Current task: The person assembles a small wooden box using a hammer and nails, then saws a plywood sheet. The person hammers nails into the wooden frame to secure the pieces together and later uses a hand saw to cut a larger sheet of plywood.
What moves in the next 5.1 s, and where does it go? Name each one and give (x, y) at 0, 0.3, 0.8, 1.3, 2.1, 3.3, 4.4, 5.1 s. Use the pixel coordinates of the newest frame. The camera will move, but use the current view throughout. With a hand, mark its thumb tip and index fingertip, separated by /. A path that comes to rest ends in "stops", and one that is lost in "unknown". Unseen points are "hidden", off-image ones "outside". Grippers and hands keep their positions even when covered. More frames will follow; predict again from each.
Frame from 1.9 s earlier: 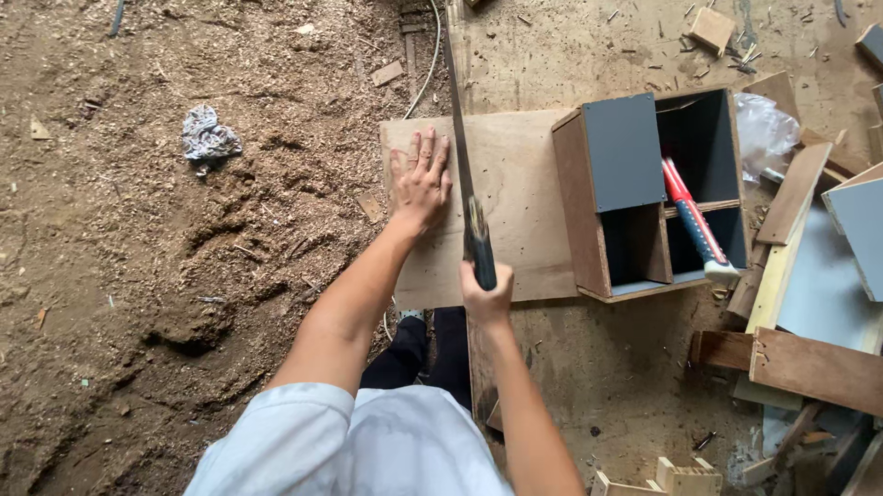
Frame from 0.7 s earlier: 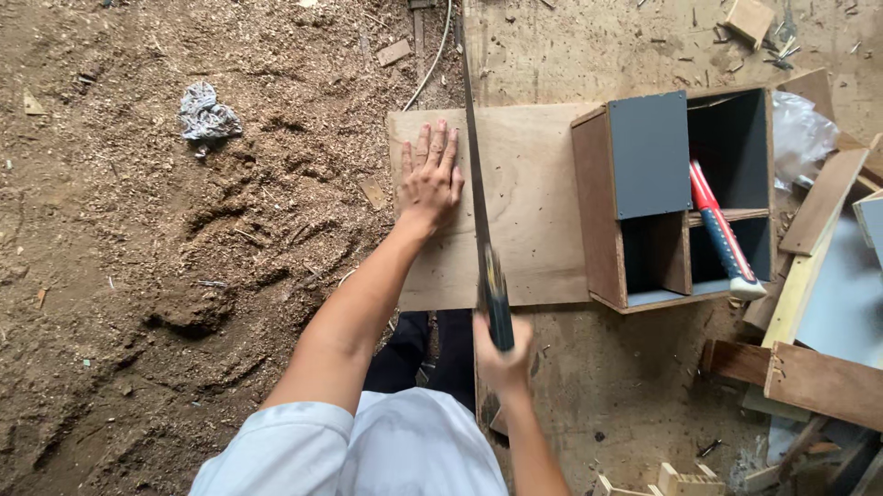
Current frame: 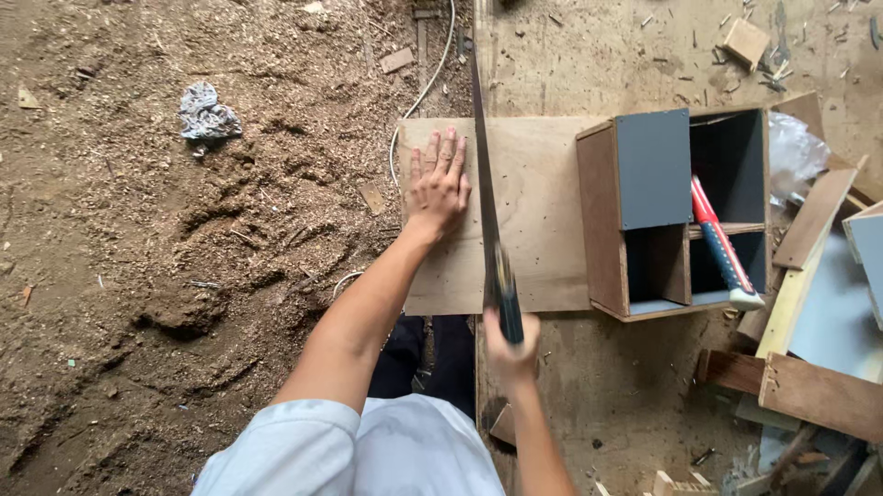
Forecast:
hand saw with dark handle: (490, 218) (485, 201) (482, 148) (492, 276) (489, 240) (487, 271) (486, 166) (489, 199)
right hand: (491, 316)/(494, 338) (478, 300)/(482, 321) (482, 255)/(483, 279) (489, 380)/(492, 395) (484, 340)/(490, 361) (480, 366)/(482, 384) (481, 270)/(484, 290) (483, 300)/(487, 322)

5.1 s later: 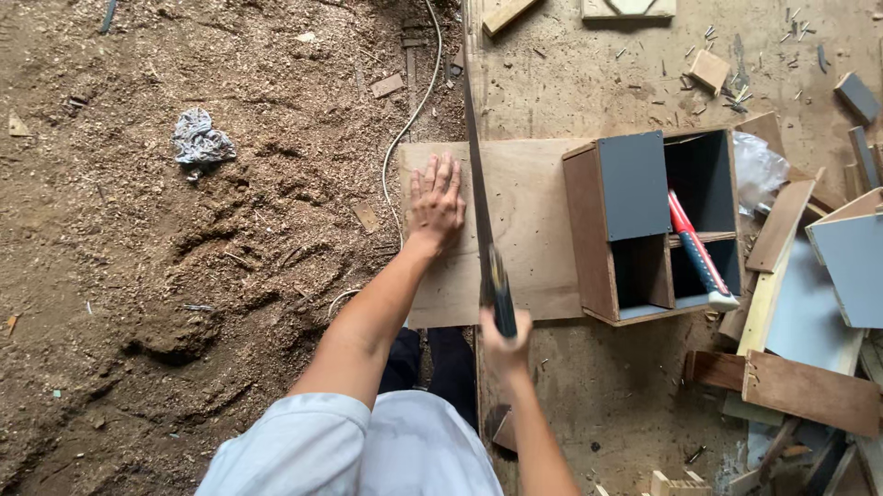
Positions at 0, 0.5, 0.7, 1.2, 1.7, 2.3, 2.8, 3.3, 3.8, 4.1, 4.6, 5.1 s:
hand saw with dark handle: (483, 218) (491, 300) (486, 265) (482, 255) (481, 198) (493, 289) (482, 179) (485, 225) (487, 259) (481, 207) (481, 253) (471, 172)
right hand: (482, 313)/(487, 334) (489, 395)/(494, 409) (489, 365)/(494, 379) (481, 355)/(488, 374) (484, 293)/(486, 308) (493, 382)/(498, 397) (483, 275)/(487, 292) (493, 323)/(495, 342) (487, 355)/(494, 373) (488, 304)/(492, 326) (476, 346)/(482, 364) (468, 257)/(471, 278)

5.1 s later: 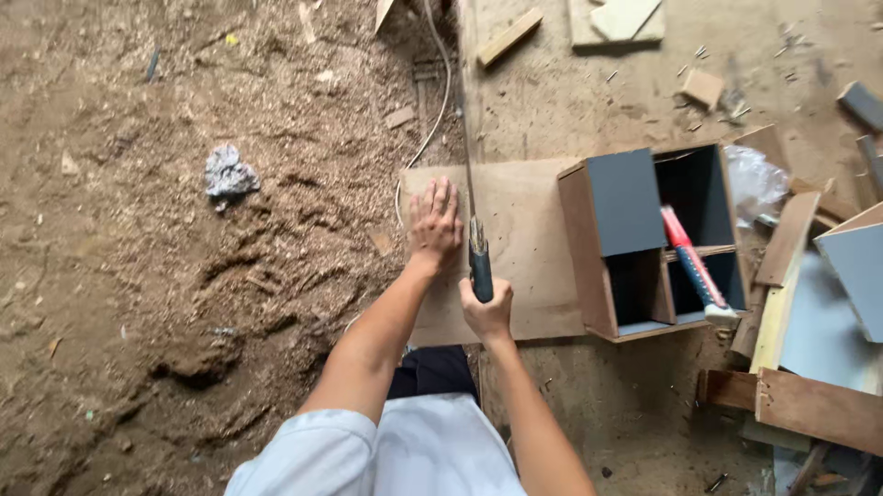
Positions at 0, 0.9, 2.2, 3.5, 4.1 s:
hand saw with dark handle: (472, 200) (477, 215) (482, 218) (493, 276) (478, 173)
right hand: (470, 281)/(473, 301) (474, 304)/(478, 321) (484, 309)/(486, 328) (491, 364)/(496, 379) (479, 249)/(483, 268)

